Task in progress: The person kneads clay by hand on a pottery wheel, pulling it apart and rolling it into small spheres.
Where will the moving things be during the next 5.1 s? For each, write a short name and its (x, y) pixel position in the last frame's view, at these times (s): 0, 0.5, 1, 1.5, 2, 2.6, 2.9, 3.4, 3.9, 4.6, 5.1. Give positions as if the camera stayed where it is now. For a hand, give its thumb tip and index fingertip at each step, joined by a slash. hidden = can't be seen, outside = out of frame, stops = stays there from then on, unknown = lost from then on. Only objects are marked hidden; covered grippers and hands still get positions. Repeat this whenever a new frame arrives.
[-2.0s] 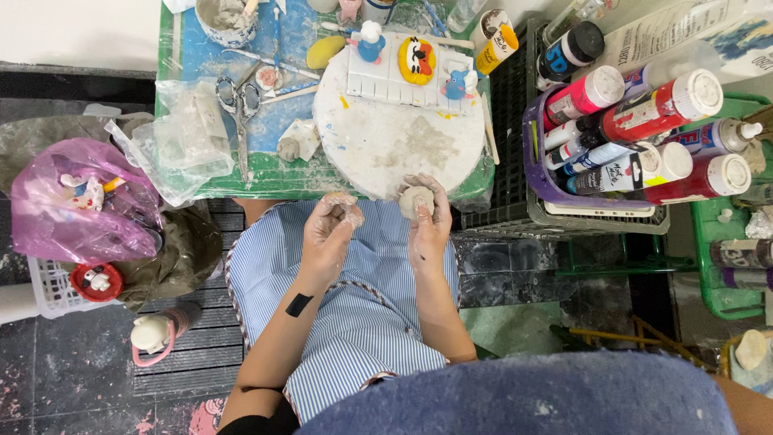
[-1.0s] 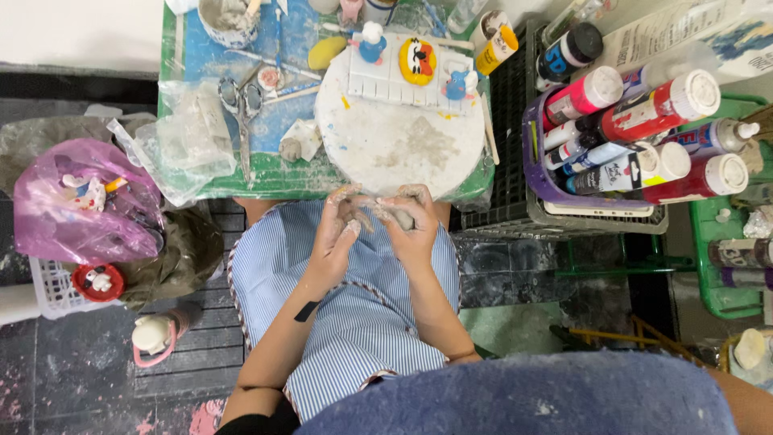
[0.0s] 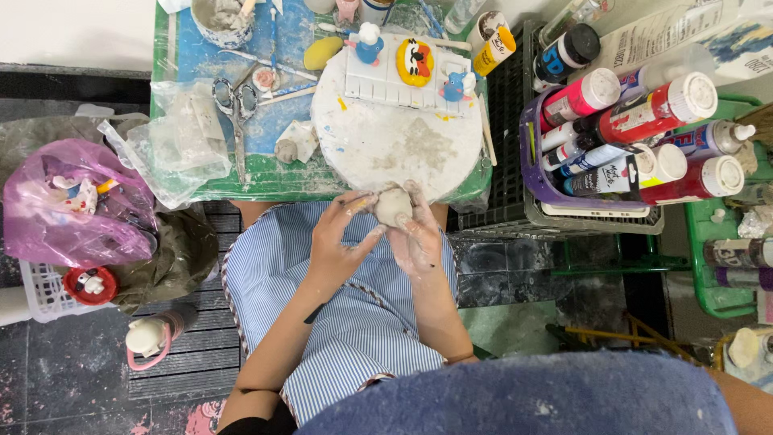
gray clay ball: (394, 207) (409, 215) (426, 203) (405, 206) (393, 227) (403, 204) (409, 204) (375, 217) (425, 185) (378, 221) (353, 215)
left hand: (382, 231)/(370, 198) (331, 209)/(348, 203) (313, 202)/(328, 205) (338, 216)/(347, 217) (344, 225)/(366, 212) (349, 226)/(363, 207) (344, 220)/(357, 206) (375, 237)/(343, 188) (380, 231)/(367, 196) (388, 252)/(377, 207) (340, 203)/(352, 188)
right hand: (405, 220)/(405, 183) (447, 221)/(425, 177) (435, 207)/(423, 177) (417, 208)/(411, 183) (369, 227)/(375, 213) (410, 213)/(407, 182) (406, 204)/(407, 182) (369, 237)/(372, 200) (428, 202)/(422, 169) (411, 211)/(375, 190) (367, 260)/(365, 206)

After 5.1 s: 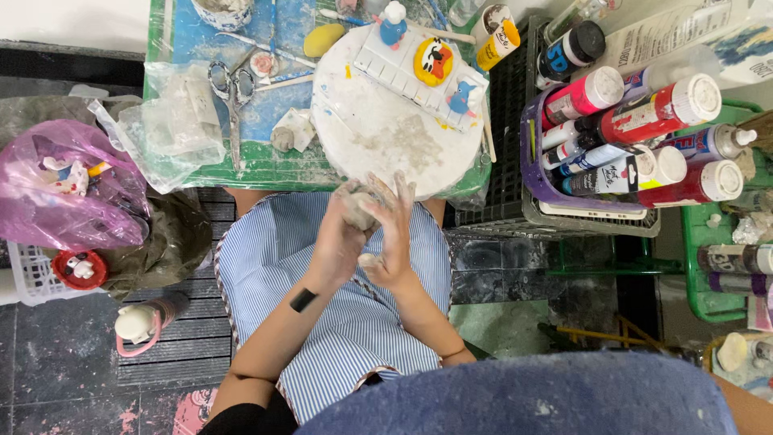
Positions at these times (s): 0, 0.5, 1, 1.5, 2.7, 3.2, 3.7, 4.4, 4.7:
gray clay ball: (358, 210) (341, 230) (409, 218) (435, 225) (441, 197) (426, 218) (418, 219) (447, 190) (443, 194)
left hand: (345, 198)/(357, 182) (322, 193)/(338, 217) (397, 260)/(403, 224) (324, 207)/(334, 209) (331, 206)/(358, 191) (342, 210)/(372, 199) (416, 278)/(406, 205) (371, 209)/(390, 201) (372, 211)/(378, 201)
right hand: (371, 257)/(371, 201) (405, 213)/(389, 188) (437, 196)/(413, 194) (458, 210)/(448, 215) (468, 190)/(450, 177) (439, 220)/(434, 202) (418, 216)/(418, 207) (482, 191)/(454, 162) (486, 190)/(443, 169)

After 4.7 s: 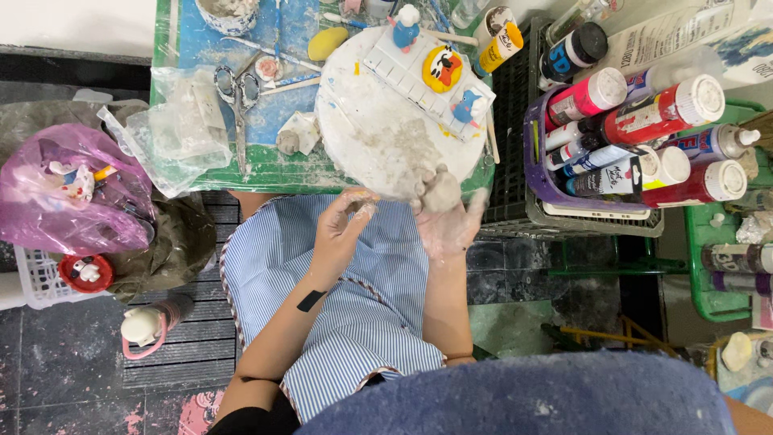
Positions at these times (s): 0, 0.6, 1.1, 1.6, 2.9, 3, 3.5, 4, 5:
gray clay ball: (441, 192) (369, 209) (355, 215) (370, 221) (371, 218) (378, 221) (388, 221) (339, 217) (379, 215)
left hand: (370, 211)/(376, 201) (348, 199)/(365, 180) (344, 224)/(356, 193) (371, 227)/(371, 194) (382, 233)/(357, 199) (386, 233)/(369, 203) (377, 247)/(385, 205) (362, 241)/(331, 188) (372, 230)/(375, 197)
right hand: (484, 188)/(440, 168) (434, 245)/(387, 208) (409, 211)/(415, 177) (374, 217)/(388, 195) (371, 243)/(371, 200) (377, 241)/(373, 199) (402, 226)/(378, 207) (479, 216)/(397, 183) (368, 232)/(388, 190)

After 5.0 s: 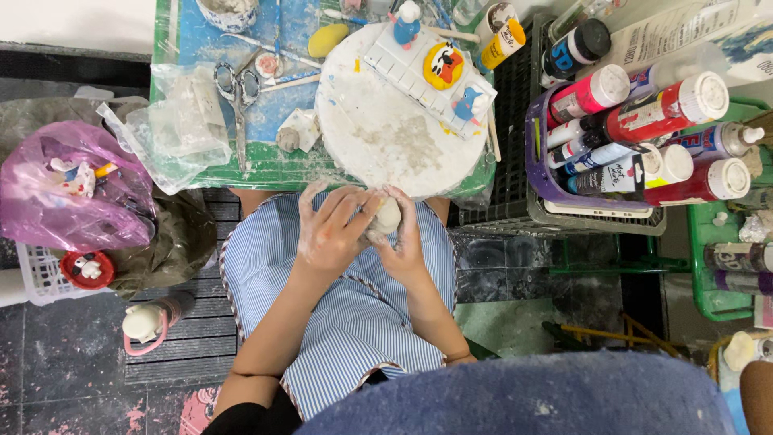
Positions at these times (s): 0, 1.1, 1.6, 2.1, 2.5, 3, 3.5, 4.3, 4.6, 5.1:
gray clay ball: (382, 215) (366, 220) (326, 203) (354, 207) (360, 207) (351, 203) (369, 211) (368, 216) (360, 214) (360, 215)
left hand: (375, 230)/(379, 198) (381, 231)/(360, 197) (339, 216)/(329, 181) (375, 228)/(342, 177) (376, 230)/(354, 189) (359, 218)/(346, 177) (387, 234)/(364, 189) (385, 239)/(363, 196) (379, 233)/(353, 190) (378, 233)/(354, 192)
right hand: (370, 232)/(392, 191) (388, 245)/(406, 189) (479, 196)/(430, 165) (498, 212)/(435, 164) (417, 232)/(426, 174) (460, 189)/(425, 175) (461, 203)/(434, 180) (426, 213)/(436, 187) (424, 218)/(439, 183) (428, 222)/(440, 182)

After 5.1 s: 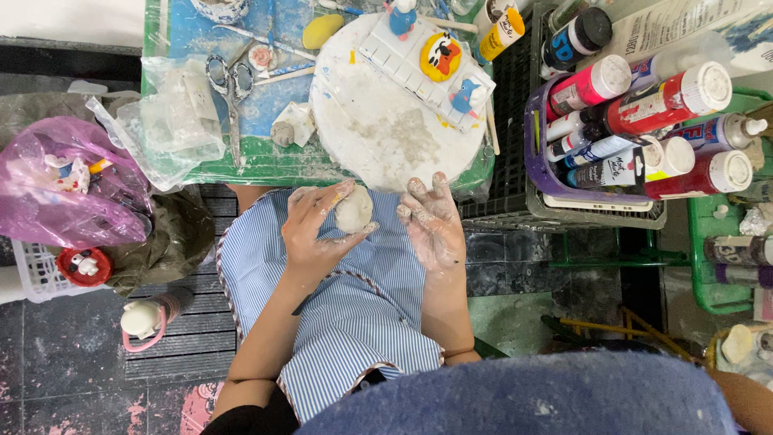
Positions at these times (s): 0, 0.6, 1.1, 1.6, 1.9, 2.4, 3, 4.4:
gray clay ball: (354, 209) (356, 210) (365, 218) (364, 210) (373, 204) (411, 215) (323, 202) (407, 191)
left hand: (373, 228)/(346, 186) (376, 237)/(353, 183) (366, 238)/(368, 192) (379, 235)/(349, 182) (386, 243)/(365, 185) (376, 251)/(350, 188) (293, 178)/(327, 188) (391, 220)/(395, 181)
right hand: (423, 216)/(436, 175) (411, 233)/(436, 179) (381, 236)/(402, 171) (392, 219)/(375, 180) (390, 211)/(376, 177) (450, 191)/(410, 196) (422, 240)/(393, 195) (400, 203)/(411, 174)

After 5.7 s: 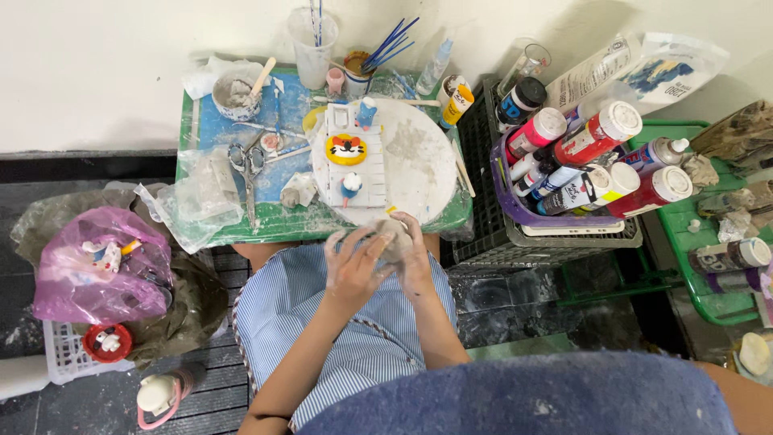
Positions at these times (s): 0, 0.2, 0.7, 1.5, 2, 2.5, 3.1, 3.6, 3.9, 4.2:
gray clay ball: (391, 240) (415, 241) (437, 233) (459, 187) (476, 181) (464, 210) (476, 215) (345, 259) (339, 272) (325, 249)
left hand: (394, 267)/(383, 237) (406, 282)/(392, 240) (378, 265)/(368, 233) (348, 253)/(337, 228) (346, 250)/(335, 227) (350, 255)/(340, 233) (373, 264)/(365, 236) (316, 238)/(347, 241) (336, 253)/(340, 261) (300, 244)/(323, 234)
right hand: (403, 238)/(396, 215) (439, 222)/(416, 223) (454, 224)/(442, 221) (477, 169)/(457, 184) (498, 174)/(471, 156) (472, 213)/(467, 192) (512, 224)/(492, 201) (368, 290)/(369, 257) (402, 233)/(406, 219) (400, 231)/(409, 212)

